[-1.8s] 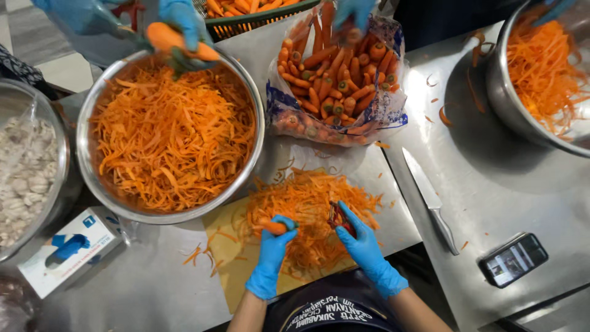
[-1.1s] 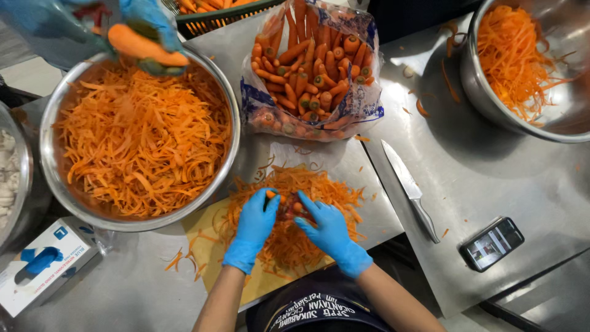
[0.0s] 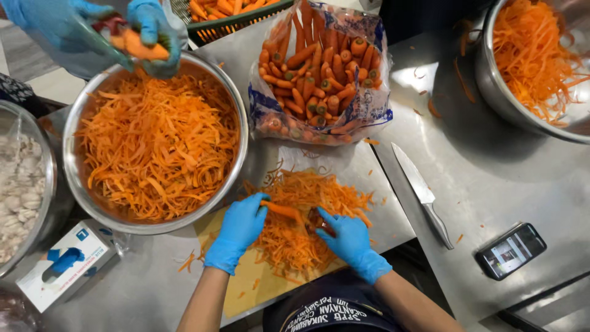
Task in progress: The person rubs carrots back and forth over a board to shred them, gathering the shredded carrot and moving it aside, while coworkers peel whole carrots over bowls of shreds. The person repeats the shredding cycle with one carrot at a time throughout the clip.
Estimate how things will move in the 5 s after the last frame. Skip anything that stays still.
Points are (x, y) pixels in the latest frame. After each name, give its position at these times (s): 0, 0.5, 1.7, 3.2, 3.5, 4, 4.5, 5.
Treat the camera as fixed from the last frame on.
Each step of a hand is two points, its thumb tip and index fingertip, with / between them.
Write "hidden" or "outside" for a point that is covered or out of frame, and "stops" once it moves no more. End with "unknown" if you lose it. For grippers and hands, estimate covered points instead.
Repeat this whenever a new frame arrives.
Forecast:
red vegetable peeler: (319, 220) (298, 220) (305, 221) (307, 227) (310, 220) (316, 216) (296, 215) (327, 230)
small carrot: (280, 209) (279, 211) (279, 216) (275, 51) hidden hidden hidden hidden
small carrot: hidden hidden hidden hidden hidden (263, 143) (281, 209) (289, 200)
left hand: (266, 208)/(267, 199) (264, 212)/(268, 202) (264, 218)/(267, 212) (246, 47)/(243, 45) (307, 77)/(308, 76) (247, 147)/(243, 140) (285, 210)/(281, 204) (280, 191)/(278, 187)
right hand: (307, 230)/(307, 204) (305, 231)/(303, 205) (305, 232)/(302, 207) (304, 234)/(298, 207) (304, 228)/(300, 199) (316, 226)/(316, 200) (299, 230)/(299, 202) (328, 241)/(328, 216)

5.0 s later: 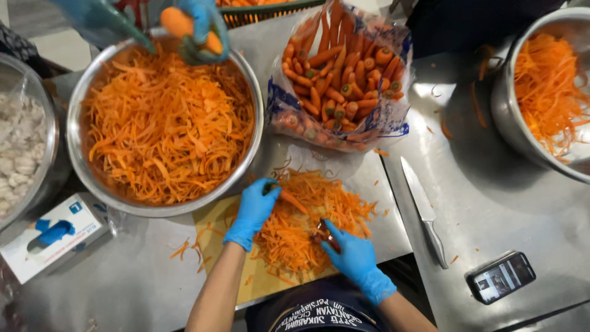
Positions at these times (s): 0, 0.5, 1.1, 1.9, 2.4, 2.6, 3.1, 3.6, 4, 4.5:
red vegetable peeler: (324, 233) (316, 225) (295, 218) (293, 222) (316, 229) (293, 222) (311, 227) (322, 214) (330, 223) (300, 216)
small carrot: (289, 198) (289, 205) (278, 208) (278, 218) (281, 220) (276, 218) (282, 224) (274, 204) (283, 205) (282, 205)
left hand: (282, 189)/(279, 184) (282, 196)/(281, 187) (274, 211)/(279, 201) (280, 219)/(280, 208) (270, 223)/(271, 210) (269, 225)/(271, 210) (272, 228)/(269, 219) (260, 219)/(255, 208) (289, 195)/(295, 188) (280, 199)/(278, 195)
right hand: (323, 245)/(326, 220) (311, 232)/(314, 204) (304, 233)/(305, 207) (301, 233)/(299, 208) (307, 236)/(304, 211) (305, 234)/(301, 208) (306, 236)/(303, 209) (323, 229)/(325, 201) (328, 235)/(332, 209) (301, 227)/(305, 201)

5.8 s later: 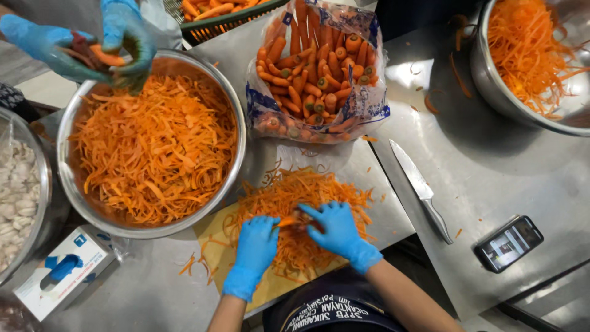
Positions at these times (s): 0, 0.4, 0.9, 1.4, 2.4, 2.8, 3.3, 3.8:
red vegetable peeler: (303, 219) (314, 221) (304, 223) (313, 218) (326, 215) (305, 222) (313, 214) (314, 214)
small carrot: (287, 221) (293, 229) (286, 233) (293, 229) (296, 226) (289, 235) (293, 229) (296, 228)
left hand: (278, 231)/(278, 222) (282, 242)/(280, 234) (282, 245)/(277, 239) (285, 244)/(282, 239) (285, 237)/(281, 232) (288, 240)/(282, 235) (287, 244)/(282, 236) (283, 253)/(284, 242)
right hand: (311, 228)/(302, 204) (313, 223)/(304, 212) (306, 219)/(299, 211) (314, 213)/(308, 205) (316, 213)/(311, 204) (307, 215)/(305, 208) stops

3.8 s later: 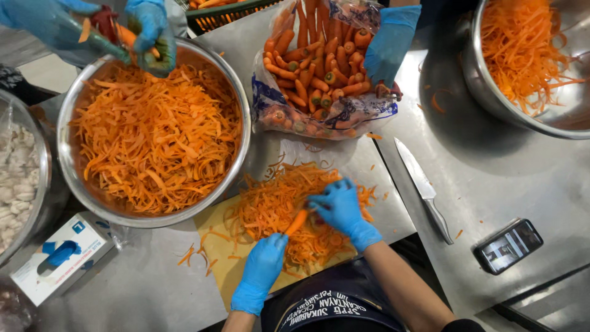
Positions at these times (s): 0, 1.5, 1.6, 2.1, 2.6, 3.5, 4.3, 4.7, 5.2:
red vegetable peeler: (314, 210) (343, 207) (343, 210) (338, 207) (301, 209) (302, 211) (319, 216) (310, 213) (312, 215)
small carrot: hidden hidden hidden (282, 188) (287, 202) (288, 203) (288, 208) (286, 205) (296, 208)
left hand: (282, 247)/(284, 237) (311, 78)/(316, 69) (311, 73)/(314, 72) (273, 189)/(268, 180) (292, 200)/(292, 193) (286, 204)/(289, 194) (279, 214)/(283, 198) (278, 213)/(283, 195) (296, 219)/(297, 202)
right hand: (306, 209)/(304, 203) (337, 194)/(336, 184) (338, 197)/(336, 187) (336, 217)/(344, 188) (304, 224)/(306, 195) (311, 226)/(311, 199) (309, 225)/(309, 198) (309, 224)/(308, 195) (310, 227)/(308, 200)

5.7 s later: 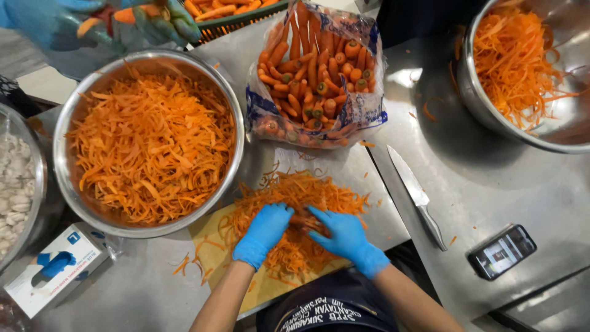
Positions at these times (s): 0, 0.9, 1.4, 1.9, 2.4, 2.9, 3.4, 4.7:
red vegetable peeler: (307, 221) (316, 220) (315, 224) (314, 220) (311, 214) (321, 225) (314, 225) (315, 227)
small carrot: (293, 217) (290, 224) (293, 226) (263, 219) (289, 211) (292, 212) (289, 216) (291, 218)
left hand: (287, 221)/(289, 214) (276, 230)/(280, 224) (277, 236)/(285, 228) (270, 215)/(273, 205) (289, 206)/(287, 200) (289, 208)/(287, 201) (283, 216)/(285, 206) (287, 217)/(286, 209)

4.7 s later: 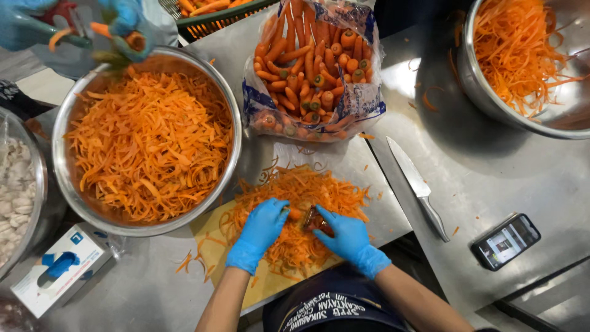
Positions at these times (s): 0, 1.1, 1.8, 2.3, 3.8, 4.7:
red vegetable peeler: (316, 221) (301, 220) (297, 221) (325, 214) (340, 215) (307, 213)
small carrot: (292, 213) (285, 216) (282, 217) (273, 212) hidden hidden
left hand: (288, 212)/(287, 204) (284, 217)/(282, 207) (274, 223)/(278, 211) (265, 221)/(266, 209) (274, 191)/(270, 188) (287, 200)/(284, 199)
right hand: (309, 232)/(310, 205) (305, 231)/(304, 204) (304, 234)/(296, 208) (325, 225)/(320, 198) (335, 222)/(339, 193) (308, 225)/(306, 197)

